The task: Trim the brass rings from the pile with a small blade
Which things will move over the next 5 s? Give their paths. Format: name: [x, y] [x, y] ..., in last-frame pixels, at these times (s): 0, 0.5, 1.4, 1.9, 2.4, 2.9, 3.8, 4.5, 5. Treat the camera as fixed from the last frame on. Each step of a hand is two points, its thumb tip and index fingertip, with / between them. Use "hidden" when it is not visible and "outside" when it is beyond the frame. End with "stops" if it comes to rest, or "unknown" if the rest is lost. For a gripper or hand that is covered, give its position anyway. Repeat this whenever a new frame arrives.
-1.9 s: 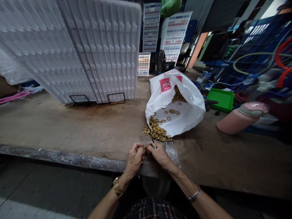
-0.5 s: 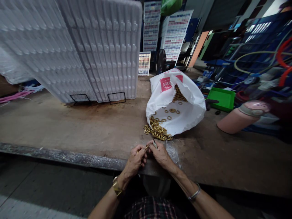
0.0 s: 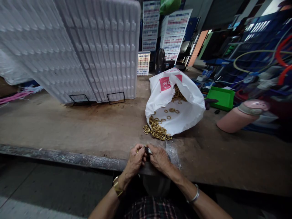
small trimming blade: [149, 151] [148, 151] [152, 147] [152, 147] [150, 149] [151, 147] [153, 145] [150, 155] [158, 143]
handful of brass rings: [144, 151] [143, 151] [139, 157] [141, 158] [139, 159] [140, 160] [140, 161] [141, 160] [144, 161]
left hand: [146, 147]/[145, 151] [145, 147]/[144, 151] [142, 147]/[140, 149] [145, 148]/[142, 151] [144, 150]/[143, 149] [145, 151]/[144, 150] [145, 153]/[145, 151] [145, 151]/[143, 150] [148, 151]/[147, 149]
right hand: [152, 154]/[146, 151] [152, 153]/[147, 150] [145, 146]/[146, 152] [146, 147]/[150, 154] [144, 148]/[144, 149] [145, 147]/[145, 152] [146, 146]/[144, 152] [153, 156]/[148, 153] [162, 148]/[158, 144]

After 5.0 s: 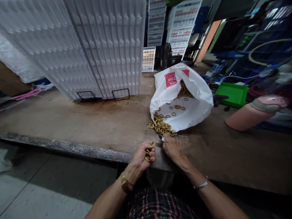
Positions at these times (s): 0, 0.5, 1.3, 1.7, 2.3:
small trimming blade: [162, 139] [165, 141] [174, 141] stops
left hand: [152, 145]/[151, 143] [171, 159]/[175, 155] [174, 158]/[174, 159] [174, 157]/[175, 159] [170, 158]/[172, 157]
right hand: [166, 143]/[162, 140] [165, 145]/[164, 143] [177, 144]/[173, 139] stops

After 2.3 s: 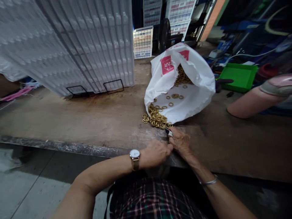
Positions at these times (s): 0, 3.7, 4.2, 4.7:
small trimming blade: [169, 133] [199, 130] stops
loose bunch of brass rings: [175, 97] [166, 102] hidden hidden
left hand: [165, 152]/[167, 152] [170, 102]/[167, 104] [176, 100]/[173, 97] unknown
right hand: [172, 135]/[168, 131] [205, 134]/[198, 128] [205, 134]/[198, 129] [205, 132]/[200, 128]

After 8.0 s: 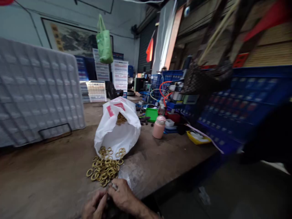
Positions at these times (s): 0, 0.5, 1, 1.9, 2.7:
small trimming blade: [115, 187] [117, 183] [116, 181] [112, 193] [115, 177]
right hand: [110, 188]/[110, 194] [113, 183]/[113, 187] [110, 182]/[111, 189] [115, 196]/[110, 197] [119, 179]/[113, 171]

